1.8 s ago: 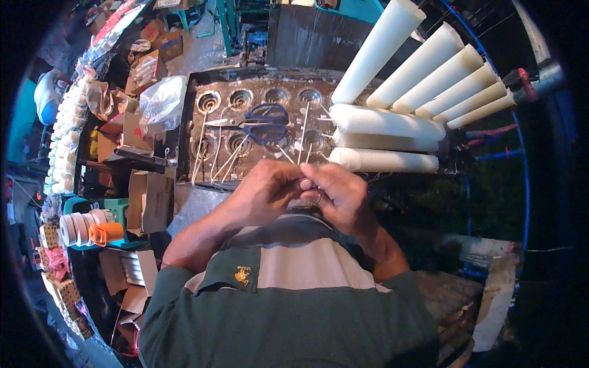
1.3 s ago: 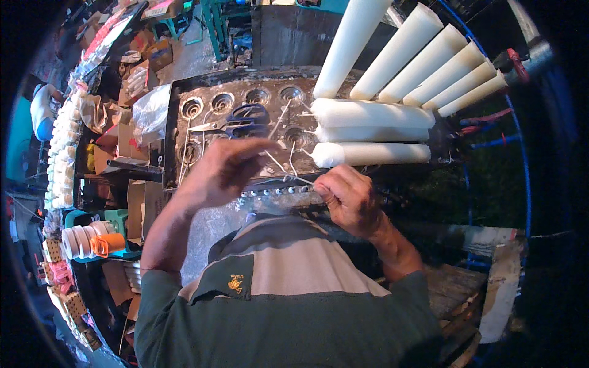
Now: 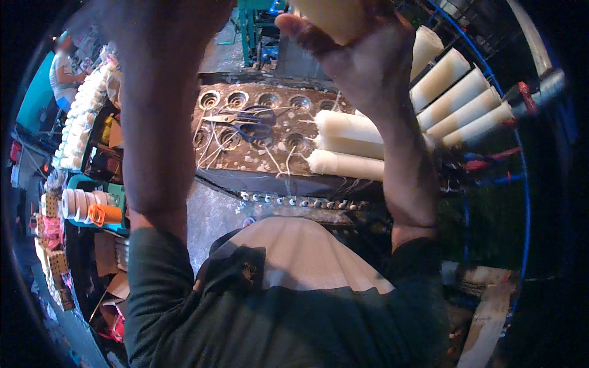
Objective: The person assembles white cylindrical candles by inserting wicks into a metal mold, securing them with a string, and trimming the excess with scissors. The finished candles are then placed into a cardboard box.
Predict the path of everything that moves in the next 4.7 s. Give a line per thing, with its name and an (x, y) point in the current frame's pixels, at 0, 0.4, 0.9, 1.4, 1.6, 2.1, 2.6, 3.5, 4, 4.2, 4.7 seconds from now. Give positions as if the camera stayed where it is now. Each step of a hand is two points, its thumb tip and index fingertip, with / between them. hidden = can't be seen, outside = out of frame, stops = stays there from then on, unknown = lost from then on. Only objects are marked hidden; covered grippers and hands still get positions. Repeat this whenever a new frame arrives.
blue-handled scissors: (242, 120) (242, 120) (257, 127) (291, 117) (369, 153) (291, 214) (313, 143) (253, 120) stops
white cylindrical candle: (331, 17) (203, 186) (225, 208) (236, 200) (234, 199) (243, 198) (257, 187) (201, 93) (246, 141) stops
white wick string: (337, 99) (302, 143) (283, 167) (277, 168) (273, 163) (276, 158) (284, 140) (324, 85) (336, 69) (336, 65) (382, 36)
right hand: (293, 24)/outside (255, 163)/(234, 144) (274, 130)/(278, 116) (318, 128)/(326, 98) (395, 193)/(392, 158) (338, 261)/(287, 225) (318, 162)/(319, 155) (339, 41)/(337, 42) (338, 10)/(336, 22) (345, 19)/(334, 26) (442, 23)/(420, 19)

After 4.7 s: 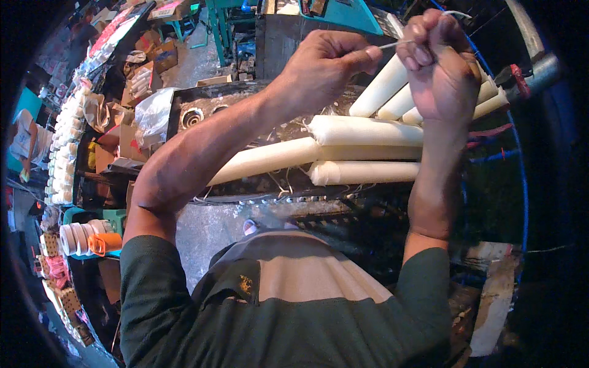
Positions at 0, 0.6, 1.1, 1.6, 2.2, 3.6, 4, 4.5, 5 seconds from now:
blue-handled scissors: (247, 140) (247, 140) (247, 140) (247, 140) (247, 140) (247, 140) (240, 137) (233, 135) (241, 112)
white cylindrical candle: (379, 87) (379, 87) (379, 87) (379, 87) (379, 87) (447, 39) (291, 141) (273, 207) (292, 211)
white wick string: (390, 45) (357, 84) (341, 113) (349, 116) (349, 93) (319, 93) stops
white wick string: hidden hidden hidden hidden hidden (408, 84) (366, 115) (326, 145) (340, 160)
left hand: (376, 53)/(371, 72) (352, 94)/(376, 83) (332, 135)/(356, 124) (344, 132)/(347, 127) (344, 101)/(358, 93) outside (229, 157)/(238, 106) (281, 240)/(269, 210) (302, 227)/(299, 199)
right hand: (450, 24)/(426, 20) (357, 112)/(355, 104) (355, 139)/(349, 130) (356, 115)/(359, 108) (346, 110)/(353, 84) outside (323, 136)/(295, 91) (261, 137)/(260, 124) (254, 119)/(262, 99)

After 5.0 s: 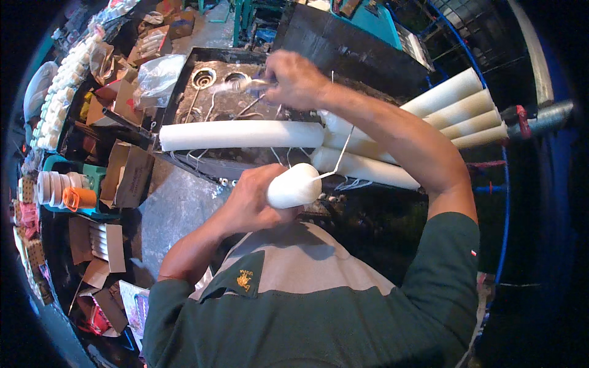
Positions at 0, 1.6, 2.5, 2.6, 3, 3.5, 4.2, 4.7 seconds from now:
blue-handled scissors: (253, 84) (324, 90) stops
white cylindrical candle: (292, 188) (351, 212) (247, 106) (244, 110) stops
white wick string: (343, 150) (361, 151) (432, 131) (434, 121) (445, 125) (378, 162) (367, 175) (365, 157)
left hand: (293, 210)/(294, 181) (343, 248)/(361, 200) (298, 120)/(291, 94) (301, 123)/(290, 100) (453, 142)/(454, 130) (386, 184)/(402, 157) (380, 190)/(369, 194) (381, 176)/(378, 170)
right hand: (264, 95)/(275, 78) (348, 90)/(347, 80) (482, 143)/(475, 129) (479, 132)/(474, 123) (499, 145)/(489, 138) (385, 160)/(387, 150) (387, 168)/(390, 169) (374, 178)/(385, 158)

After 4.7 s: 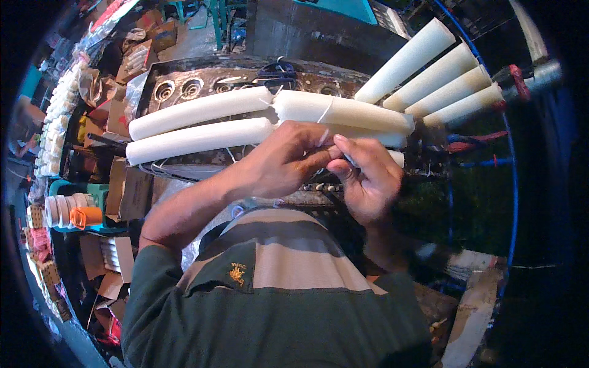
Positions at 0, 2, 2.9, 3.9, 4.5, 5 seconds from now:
blue-handled scissors: (265, 76) (265, 76) (265, 78) (332, 211) (390, 116) (357, 92)
white cylindrical candle: (405, 62) hidden (248, 177) (282, 191) (297, 194) (290, 204)
white wick string: (331, 143) (338, 78) stops
white wick string: hidden (446, 74) (324, 146) (332, 127) (333, 133) (330, 138)
right hand: (331, 164)/(339, 140) (411, 114)/(414, 44) (291, 85)/(290, 73) (379, 271)/(316, 233) (370, 132)/(385, 118) (336, 112)/(320, 92)

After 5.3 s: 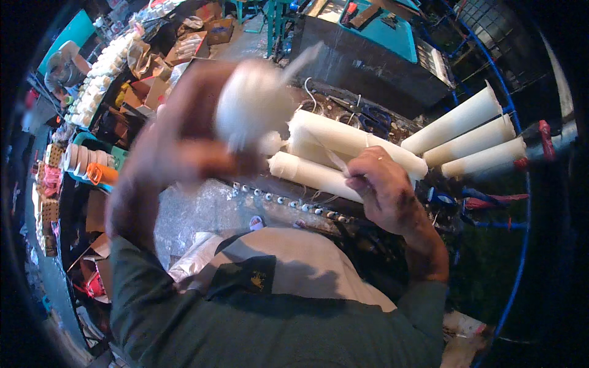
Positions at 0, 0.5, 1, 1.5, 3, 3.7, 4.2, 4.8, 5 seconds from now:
white cylindrical candle: (250, 106) (250, 78) (245, 92) stops
white cylindrical candle: (452, 121) (452, 121) (452, 121) (452, 121) (452, 121) (452, 121) (462, 112) (480, 90) (451, 87)
white wick string: (331, 154) (387, 173) (403, 220) (373, 194) (359, 186) (409, 102) (385, 106) (360, 111) (360, 111)
white wick string: hidden hidden hidden hidden hidden hidden hidden (447, 123) (442, 112)
left hand: (267, 159)/(285, 76) (316, 105)/(300, 84) (393, 221)/(400, 211) (365, 211)/(384, 193) (378, 204)/(374, 206) (427, 59)/(424, 65) (477, 130)/(478, 108) (431, 61)/(437, 38) (381, 18)/outside
right hand: (348, 180)/(348, 176) (401, 199)/(395, 196) (417, 217)/(418, 207) (377, 213)/(375, 200) (376, 212)/(381, 189) (527, 132)/(506, 88) (424, 127)/(450, 114) (476, 96)/(478, 80) (445, 158)/(445, 142)

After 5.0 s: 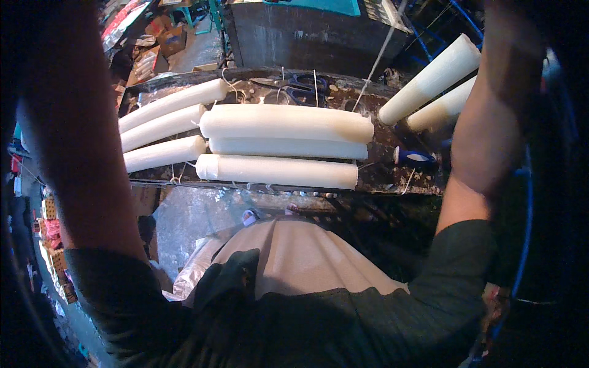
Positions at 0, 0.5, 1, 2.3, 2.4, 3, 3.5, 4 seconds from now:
blue-handled scissors: (294, 87) (308, 88) (318, 88) (406, 145) (401, 156) (300, 234) (288, 270) (311, 250)
white cylindrical candle: (369, 20) (156, 111) (213, 203) (216, 178) (218, 181) (223, 188) (253, 217) (279, 218)
white wick string: (379, 57) (306, 104) (290, 148) (275, 141) (280, 142) (267, 144) (283, 167) (304, 153)
left hand: outside (140, 146)/(114, 93) (217, 228)/(209, 187) (205, 208)/(223, 174) (210, 209)/(226, 173) (219, 219)/(228, 190) (232, 249)/(273, 209) (259, 247)/(281, 213)
right hand: (386, 114)/(389, 94) (176, 129)/(219, 107) (345, 89)/(342, 80) (444, 156)/(399, 172) (419, 179)/(394, 174) (276, 267)/(295, 233) (294, 329)/(267, 252) (313, 274)/(292, 266)

